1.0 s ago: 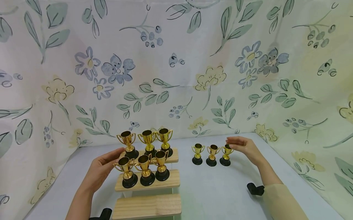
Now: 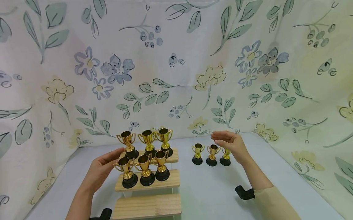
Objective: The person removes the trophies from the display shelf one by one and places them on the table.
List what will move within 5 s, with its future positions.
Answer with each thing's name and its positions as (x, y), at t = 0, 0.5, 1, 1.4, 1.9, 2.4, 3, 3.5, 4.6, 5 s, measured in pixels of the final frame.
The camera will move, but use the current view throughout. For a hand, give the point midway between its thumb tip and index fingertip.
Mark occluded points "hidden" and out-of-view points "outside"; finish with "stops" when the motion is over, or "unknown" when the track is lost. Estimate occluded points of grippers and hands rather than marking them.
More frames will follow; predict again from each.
small gold trophy with black base: (162, 166) (162, 166) (162, 166) (162, 166) (162, 166) (162, 167) (162, 167) (166, 167) (188, 161) (195, 160)
right hand: (215, 138) (200, 144) (181, 152) (171, 154) (164, 155) (161, 157) (160, 157) (165, 157) (190, 153) (198, 152)

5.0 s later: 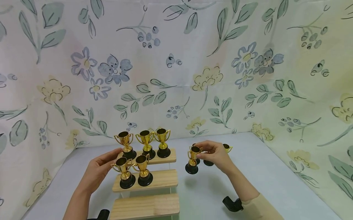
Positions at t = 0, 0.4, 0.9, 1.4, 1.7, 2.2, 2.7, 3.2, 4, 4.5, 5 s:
small gold trophy with black base: (193, 160) (196, 160) (197, 163) (197, 165) stops
right hand: (196, 152) (199, 152) (198, 155) (198, 157) (198, 158) (198, 159) (199, 160) (199, 160) (198, 159) (196, 154) (194, 148)

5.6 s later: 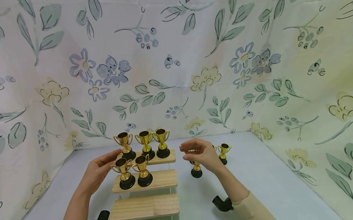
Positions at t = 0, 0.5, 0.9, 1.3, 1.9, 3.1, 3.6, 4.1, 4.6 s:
small gold trophy with black base: (143, 171) (143, 171) (143, 171) (143, 171) (143, 172) (157, 170) (167, 166) (180, 162) (195, 160)
right hand: (182, 152) (167, 158) (155, 159) (146, 160) (140, 163) (155, 160) (168, 156) (182, 153) (197, 152)

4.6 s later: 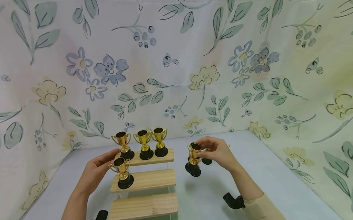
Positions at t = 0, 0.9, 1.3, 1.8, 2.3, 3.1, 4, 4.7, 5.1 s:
small gold trophy with black base: (194, 159) (211, 156) (212, 159) (211, 162) stops
right hand: (196, 151) (215, 148) (214, 151) (211, 155) (212, 156) (213, 157) (212, 155) (207, 147) (194, 152)

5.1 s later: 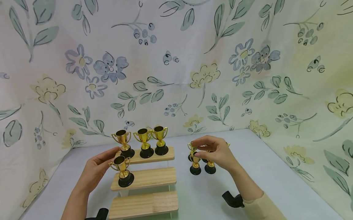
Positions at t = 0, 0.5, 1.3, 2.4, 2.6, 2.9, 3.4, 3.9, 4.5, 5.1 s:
small gold trophy with black base: (123, 172) (123, 172) (123, 172) (123, 172) (123, 172) (123, 172) (126, 172) (135, 171) (150, 167) (167, 164)
right hand: (195, 151) (165, 160) (134, 161) (120, 161) (119, 162) (118, 164) (121, 164) (131, 162) (148, 158) (166, 155)

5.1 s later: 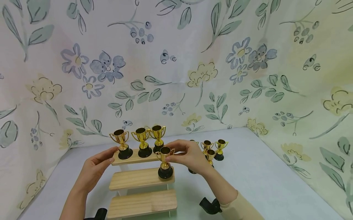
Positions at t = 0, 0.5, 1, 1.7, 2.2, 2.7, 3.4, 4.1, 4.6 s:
small gold trophy with black base: (165, 163) (179, 160) (197, 157) (219, 153) (228, 152) (228, 153) (224, 158) stops
right hand: (164, 154) (179, 151) (199, 148) (223, 144) (233, 145) (232, 147) (227, 152) stops

